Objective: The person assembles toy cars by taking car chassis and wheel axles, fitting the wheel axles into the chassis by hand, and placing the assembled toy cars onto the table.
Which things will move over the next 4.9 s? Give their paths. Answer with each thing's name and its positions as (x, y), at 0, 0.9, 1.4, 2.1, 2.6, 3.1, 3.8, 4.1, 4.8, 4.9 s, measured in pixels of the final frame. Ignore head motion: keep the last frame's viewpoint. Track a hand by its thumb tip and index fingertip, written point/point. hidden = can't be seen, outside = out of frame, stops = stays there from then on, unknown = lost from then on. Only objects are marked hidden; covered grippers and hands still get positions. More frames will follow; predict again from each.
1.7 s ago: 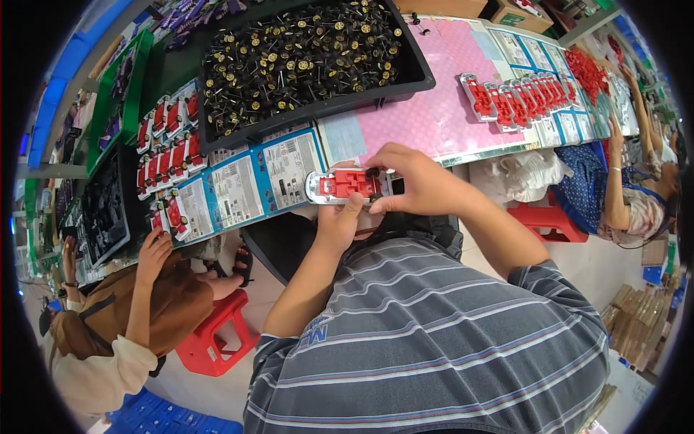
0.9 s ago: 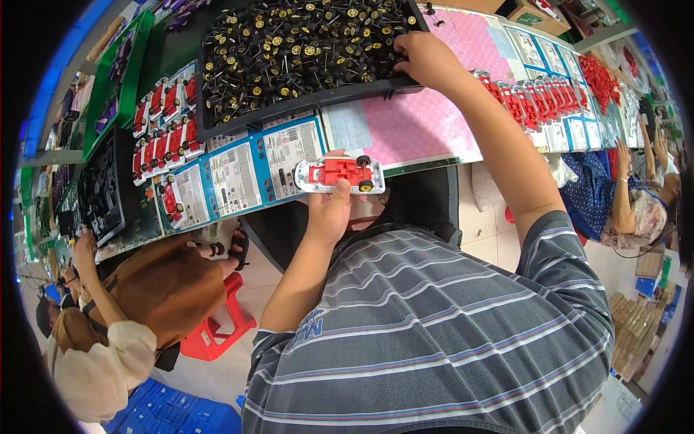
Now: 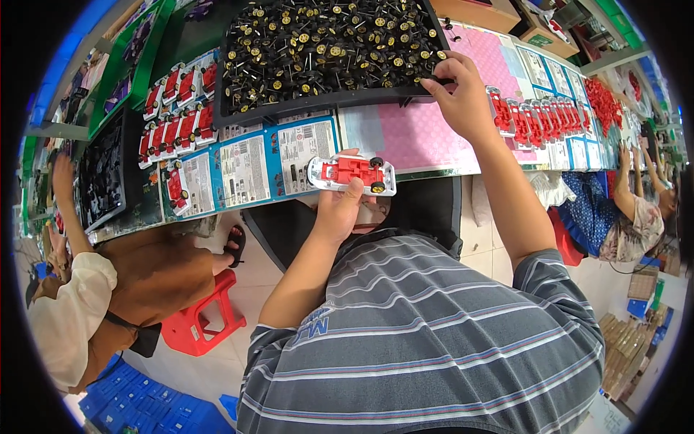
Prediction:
red and white toy car chassis: (351, 175) (339, 182) (354, 177) (235, 186) (195, 182) (186, 185) (172, 188) (161, 188) (161, 182) (161, 182)
black wheel axle with yellow hubs: (377, 175) (379, 178) (324, 183) (264, 190) (222, 197) (189, 203) (174, 204) (162, 204) hidden hidden
black wheel axle with yellow hubs: (436, 74) (417, 72) (344, 176) (228, 171) (196, 165) (185, 168) (173, 169) (161, 172) hidden hidden
left hand: (355, 179)/(356, 151) (365, 180)/(359, 154) (381, 209)/(380, 183) (238, 180)/(246, 176) (214, 176)/(196, 186) (201, 198)/(178, 202) (186, 198)/(167, 205) (173, 198)/(156, 207) (256, 193)/(250, 190) (289, 183)/(286, 180)
right hand: (427, 83)/(438, 75) (408, 87)/(422, 72) (349, 198)/(350, 156) (415, 149)/(416, 139) (414, 148)/(414, 141) (414, 150)/(412, 142) (415, 149)/(412, 141) (413, 150)/(412, 142) (501, 143)/(507, 129) (502, 141)/(503, 130)

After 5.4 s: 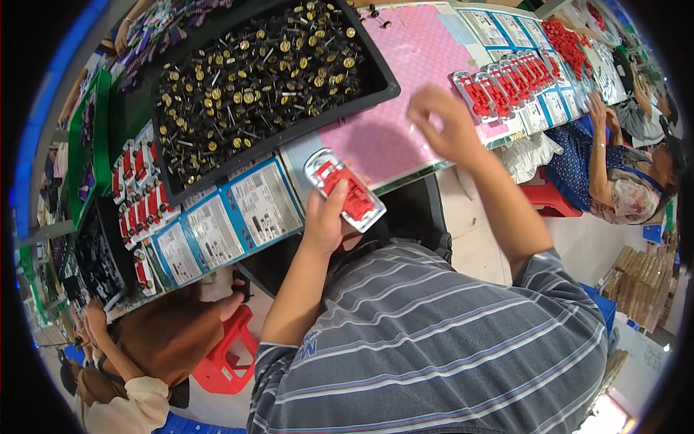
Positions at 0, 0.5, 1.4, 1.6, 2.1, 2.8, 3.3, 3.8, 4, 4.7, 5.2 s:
red and white toy car chassis: (345, 190) (323, 197) (310, 196) (309, 199) (304, 206) (309, 205) (318, 207) (315, 217) (316, 215) (311, 227) (184, 254)
black wheel axle with yellow hubs: (380, 20) (387, 17) (328, 207) (329, 202) (322, 211) hidden hidden hidden hidden (324, 242) (200, 260)
black wheel axle with yellow hubs: hidden hidden hidden hidden (359, 75) (302, 207) (305, 204) (303, 207) (302, 208) (297, 211) (170, 246)
left hand: (340, 181)/(348, 163) (320, 192)/(323, 176) (317, 201)/(307, 171) (309, 204)/(302, 176) (306, 207)/(303, 179) (349, 217)/(343, 207) (350, 221)/(348, 218) (346, 225)/(334, 200) (348, 226)/(336, 200) (327, 229)/(323, 204) (178, 256)/(183, 248)
right hand: (414, 121)/(415, 116) (395, 35)/(381, 22) (343, 214)/(339, 175) (342, 179)/(343, 147) (358, 83)/(360, 68) (305, 227)/(308, 205) (307, 232)/(306, 190) (319, 220)/(307, 190) (318, 223)/(307, 191) (326, 187)/(320, 159) (391, 128)/(391, 122)

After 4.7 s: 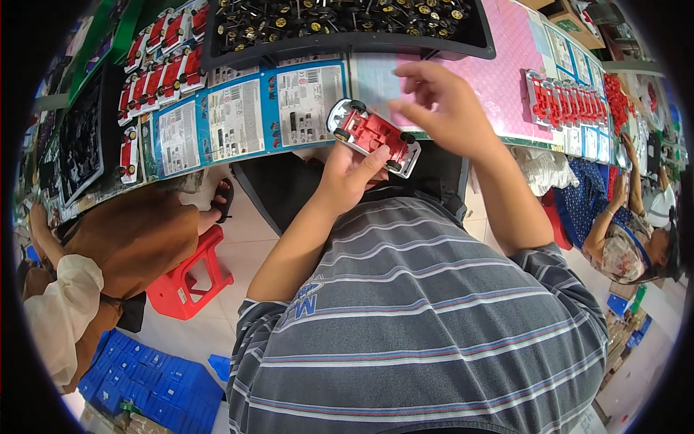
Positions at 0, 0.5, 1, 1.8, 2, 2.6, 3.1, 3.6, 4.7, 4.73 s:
red and white toy car chassis: (373, 137) (189, 139) (148, 146) stops
red and white toy car chassis: (538, 98) (538, 98) (538, 98) (535, 103) (451, 127) (370, 118) (375, 114) (377, 116) (383, 113) (383, 113)
black wheel axle with yellow hubs: (400, 152) (204, 151) hidden hidden hidden hidden hidden hidden hidden hidden
black wheel axle with yellow hubs: (350, 120) (172, 128) hidden hidden hidden hidden hidden hidden hidden hidden
black wheel axle with yellow hubs: hidden hidden hidden hidden hidden hidden (471, 26) (490, 32) (413, 126) (413, 125)
left hand: (382, 149)/(379, 124) (179, 142)/(186, 135) (140, 146)/(139, 153) (361, 125)/(359, 114) (417, 128)/(427, 113) (363, 105)/(369, 94) (367, 100)/(379, 90) (367, 101)/(382, 91) (382, 110)/(378, 90) (383, 111)/(377, 89)
right hand: (397, 106)/(399, 77) (459, 85)/(460, 81) (458, 85)/(460, 81) (531, 135)/(530, 127) (488, 166)/(491, 155) outside (472, 28)/(469, 17) (486, 37)/(492, 26) (398, 153)/(416, 104) (396, 152)/(413, 102)

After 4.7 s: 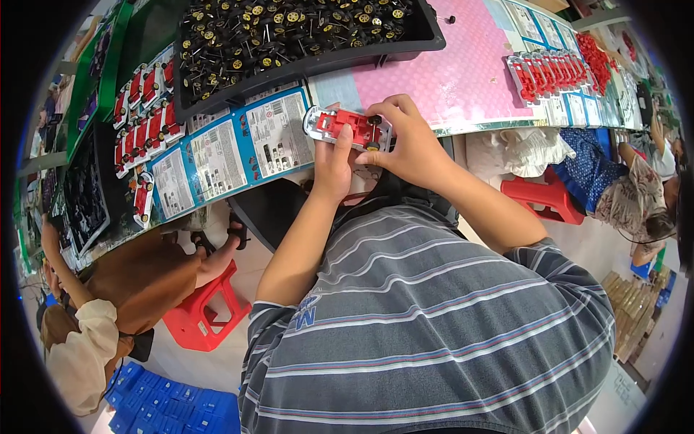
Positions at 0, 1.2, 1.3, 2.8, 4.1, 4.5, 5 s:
red and white toy car chassis: (347, 128) (330, 124) (330, 125) (182, 181) (142, 192) (138, 201) (138, 201)
red and white toy car chassis: (523, 79) (523, 79) (523, 79) (523, 79) (530, 86) (450, 97) (343, 148)
black wheel axle with yellow hubs: (374, 135) (354, 130) (354, 130) (202, 188) hidden hidden hidden
black wheel axle with yellow hubs: hidden (380, 7) (383, 6) (171, 167) hidden hidden hidden
left hand: (343, 127)/(338, 107) (320, 123)/(327, 103) (321, 123)/(328, 103) (177, 177)/(185, 172) (161, 186)/(139, 194) (375, 157)/(375, 130) (351, 144)/(356, 132)
right hand: (363, 164)/(370, 112) (386, 8)/(388, 2) (393, 3)/outside (423, 96)/(423, 87) (526, 105)/(529, 97) (473, 141)/(476, 136) (453, 18)/(456, 12)

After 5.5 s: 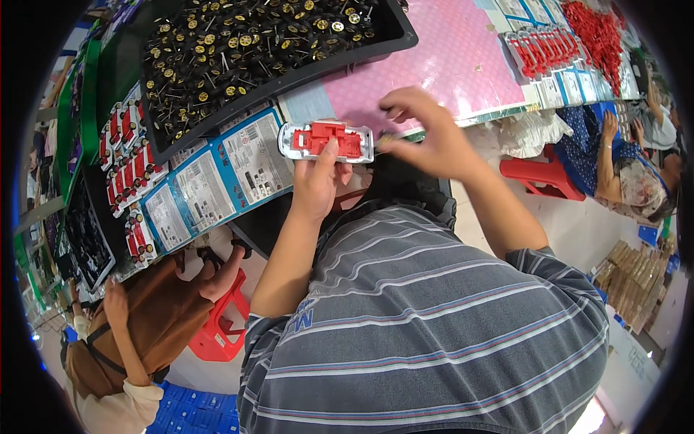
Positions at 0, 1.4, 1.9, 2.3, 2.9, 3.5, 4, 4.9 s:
red and white toy car chassis: (326, 142) (304, 169) (304, 173) (308, 171) (314, 179) (290, 186) (167, 230) (149, 243)
black wheel axle with yellow hubs: (388, 127) (337, 161) (337, 165) (340, 165) hidden hidden (188, 230) hidden
black wheel axle with yellow hubs: hidden (384, 27) (378, 3) (393, 12) (304, 165) (286, 168) (158, 216) hidden
left hand: (331, 142)/(339, 125) (317, 158)/(329, 144) (318, 162)/(329, 148) (319, 160)/(332, 147) (347, 173)/(344, 158) (315, 177)/(317, 164) (162, 222)/(169, 218) (205, 202)/(201, 198)
right hand: (391, 141)/(387, 100) (385, 27)/(378, 12) (371, 4)/(375, 2) (388, 1)/(388, 1) (305, 161)/(313, 139) (318, 156)/(313, 121) (477, 82)/(479, 80) (523, 88)/(529, 82)

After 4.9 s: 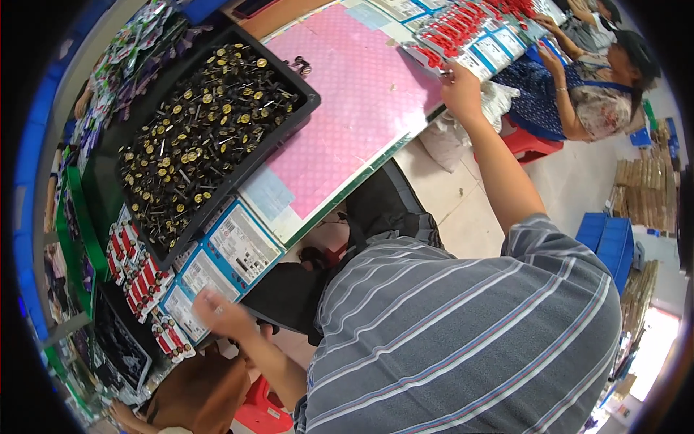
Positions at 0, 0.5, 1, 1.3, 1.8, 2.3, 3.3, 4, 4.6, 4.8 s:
red and white toy car chassis: (428, 59) (295, 221) (285, 228) (283, 230) (281, 233) (274, 240) (282, 227) (277, 225) (278, 229) (272, 228)
black wheel axle with yellow hubs: (303, 66) (303, 66) (301, 56) (315, 56) (352, 108) (342, 161) (295, 213) (290, 213) (292, 216) (299, 209)
black wheel axle with yellow hubs: hidden hidden hidden hidden hidden hidden hidden (258, 110) (245, 108) (266, 97)
left hand: (211, 292)/(207, 290) (296, 217)/(296, 200) (281, 224)/(292, 212) (282, 222)/(294, 211) (284, 224)/(293, 210) (282, 222)/(293, 205) (265, 229)/(275, 210) (261, 226)/(273, 209) (264, 228)/(274, 210) (278, 220)/(285, 205)
right hand: (443, 80)/(446, 71) (355, 107)/(350, 87) (300, 72)/(308, 59) (310, 67)/(322, 58) (364, 109)/(357, 100) (347, 161)/(335, 144) (269, 130)/(267, 115) (259, 124)/(262, 112) (253, 127)/(259, 110) (271, 114)/(276, 92)

